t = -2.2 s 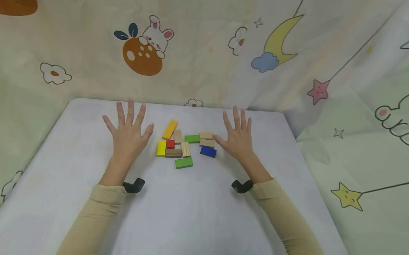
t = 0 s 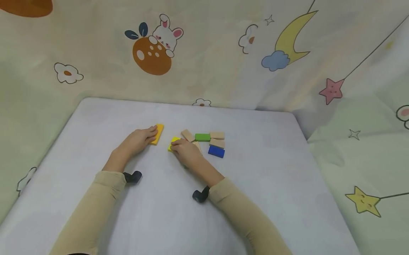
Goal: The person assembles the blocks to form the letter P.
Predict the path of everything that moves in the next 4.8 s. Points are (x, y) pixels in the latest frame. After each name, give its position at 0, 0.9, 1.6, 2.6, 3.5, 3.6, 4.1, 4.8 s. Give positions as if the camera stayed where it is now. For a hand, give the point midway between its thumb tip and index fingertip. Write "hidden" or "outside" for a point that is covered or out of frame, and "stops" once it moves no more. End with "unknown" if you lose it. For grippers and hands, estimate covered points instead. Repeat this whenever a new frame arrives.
long orange-yellow block: (157, 134) (163, 160) (165, 158) stops
left hand: (158, 135) (162, 163) (165, 161) (166, 161) (168, 153) stops
right hand: (172, 151) (171, 139) (168, 140) (168, 139) (169, 138) (169, 138) (173, 136) (184, 153)

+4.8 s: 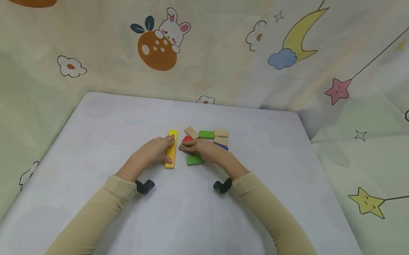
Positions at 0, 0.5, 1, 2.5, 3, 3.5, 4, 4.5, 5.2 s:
long orange-yellow block: (171, 156) (167, 164) (166, 170) stops
bright yellow block: (173, 137) (170, 143) (169, 148) stops
dark brown wooden block: (186, 149) (182, 145) (179, 133) (169, 133) stops
left hand: (175, 152) (172, 159) (171, 164) (171, 165) (171, 165) (171, 164) (171, 164) (172, 156) (173, 150)
right hand: (188, 151) (183, 147) (179, 135) (167, 132) stops

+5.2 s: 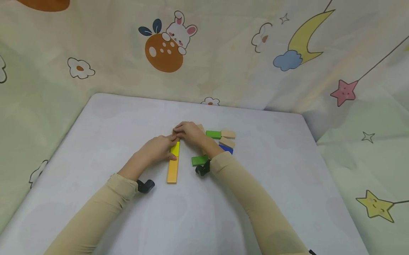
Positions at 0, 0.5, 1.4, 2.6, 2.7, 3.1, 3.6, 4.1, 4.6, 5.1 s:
green block: (199, 161) (199, 161) (198, 161) (194, 152) (195, 151) (190, 146) (188, 129) (181, 125) (178, 124) (178, 124)
small red block: hidden hidden (192, 132) (192, 132) (192, 132) (192, 132) (189, 118) (186, 113) stops
right hand: (175, 133) (181, 132) (198, 166) (192, 155) (192, 155) (188, 147) (187, 131) (183, 122) (179, 123) (179, 123)

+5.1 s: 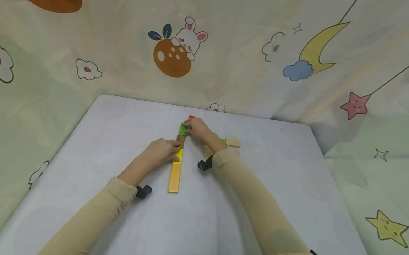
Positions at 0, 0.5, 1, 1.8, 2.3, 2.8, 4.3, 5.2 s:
small red block: (192, 117) (192, 117) (192, 117) (192, 117) (192, 117) (192, 117) (192, 117) (185, 108)
striped pale wooden block: (208, 152) (208, 152) (208, 152) (208, 152) (208, 152) (208, 152) (194, 134) (188, 117)
left hand: (181, 155) (181, 155) (183, 151) (183, 152) (184, 148) stops
right hand: (184, 128) (182, 128) (183, 128) (184, 126) (185, 126) (204, 134) (195, 138) (188, 120)

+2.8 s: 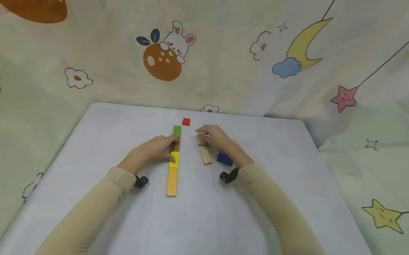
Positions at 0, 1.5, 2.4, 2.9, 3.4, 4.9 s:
small red block: (186, 122) (186, 122) (178, 111) (175, 109) (175, 110) (194, 116)
striped pale wooden block: (206, 155) (188, 136) (181, 120) (177, 119) stops
right hand: (198, 136) (189, 139) (182, 122) (176, 121) (176, 122) (198, 117)

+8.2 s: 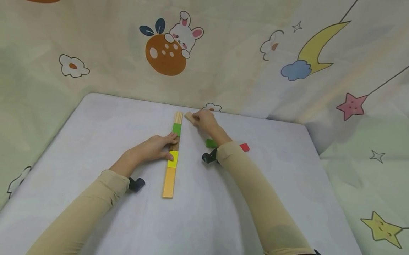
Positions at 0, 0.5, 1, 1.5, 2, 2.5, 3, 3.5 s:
green block: (212, 143) (212, 143) (212, 143) (212, 143) (214, 144) (210, 135) (204, 126) (203, 124)
right hand: (194, 119) (193, 118) (193, 118) (205, 131) (218, 146) (214, 138) (208, 130) (206, 127)

